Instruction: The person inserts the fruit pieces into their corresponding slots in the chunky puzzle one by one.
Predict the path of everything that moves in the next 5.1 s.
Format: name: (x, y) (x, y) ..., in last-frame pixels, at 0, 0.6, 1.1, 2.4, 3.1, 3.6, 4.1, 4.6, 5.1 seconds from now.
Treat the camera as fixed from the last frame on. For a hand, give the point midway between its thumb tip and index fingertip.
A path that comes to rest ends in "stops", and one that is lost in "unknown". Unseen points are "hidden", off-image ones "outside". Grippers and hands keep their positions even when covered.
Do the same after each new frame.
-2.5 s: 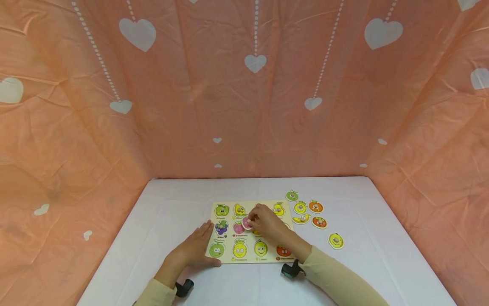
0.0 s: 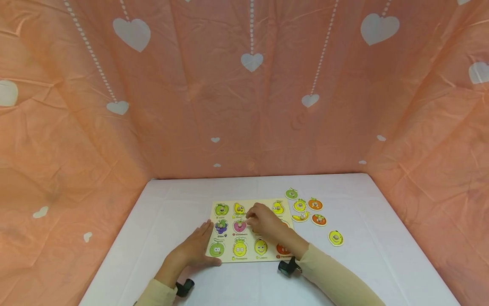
yellow banana puzzle piece: (302, 218) (302, 218) (302, 218) (302, 218) (299, 218) (299, 218) (297, 216) (289, 219) (282, 220)
right hand: (244, 221) (254, 218) (265, 215) (298, 215) (299, 220) (299, 220) (298, 217) (290, 218) (282, 220)

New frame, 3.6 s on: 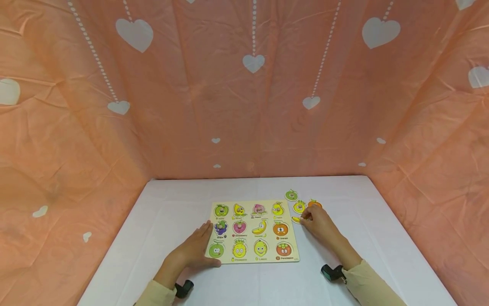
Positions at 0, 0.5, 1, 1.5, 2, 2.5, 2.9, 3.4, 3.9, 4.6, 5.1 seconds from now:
yellow banana puzzle piece: (299, 219) (297, 218) (289, 220) (282, 222) (274, 225) (266, 228) (262, 230) stops
right hand: (299, 221) (298, 219) (289, 220) (281, 221) (273, 225) (266, 228) (261, 228) stops

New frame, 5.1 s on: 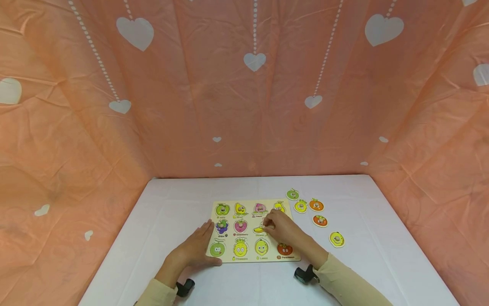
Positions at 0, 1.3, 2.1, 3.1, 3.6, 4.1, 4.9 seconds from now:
right hand: (260, 229) (289, 215) (309, 207) stops

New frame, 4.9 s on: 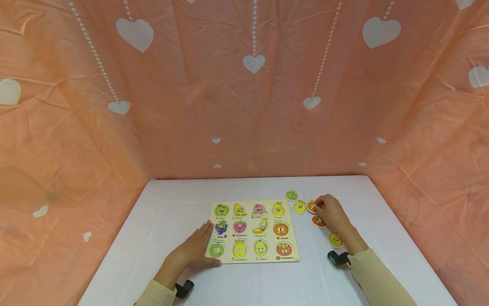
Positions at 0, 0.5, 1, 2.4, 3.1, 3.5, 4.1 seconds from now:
orange fruit puzzle piece: (313, 207) (309, 207) (304, 210) (285, 222) (280, 227) stops
right hand: (311, 208) (307, 209) (301, 211) (283, 222) (277, 228) stops

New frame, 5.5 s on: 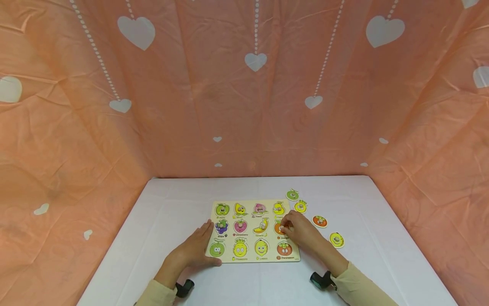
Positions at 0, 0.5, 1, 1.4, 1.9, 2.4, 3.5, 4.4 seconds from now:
right hand: (278, 230) (278, 230) (282, 221) (285, 214) (287, 205) (291, 200) (291, 195) (290, 195)

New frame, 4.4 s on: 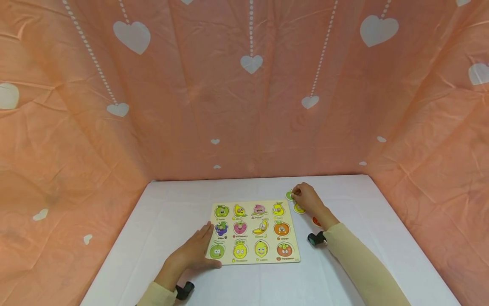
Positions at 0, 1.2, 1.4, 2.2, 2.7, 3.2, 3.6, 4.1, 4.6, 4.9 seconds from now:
green watermelon puzzle piece: (291, 196) (287, 196) (284, 197) (274, 205) (265, 211) (258, 217) (253, 222) (243, 228) (236, 233) (232, 237)
right hand: (289, 195) (286, 195) (283, 196) (271, 204) (263, 212) (256, 217) (251, 222) (242, 227) (234, 233) (230, 236)

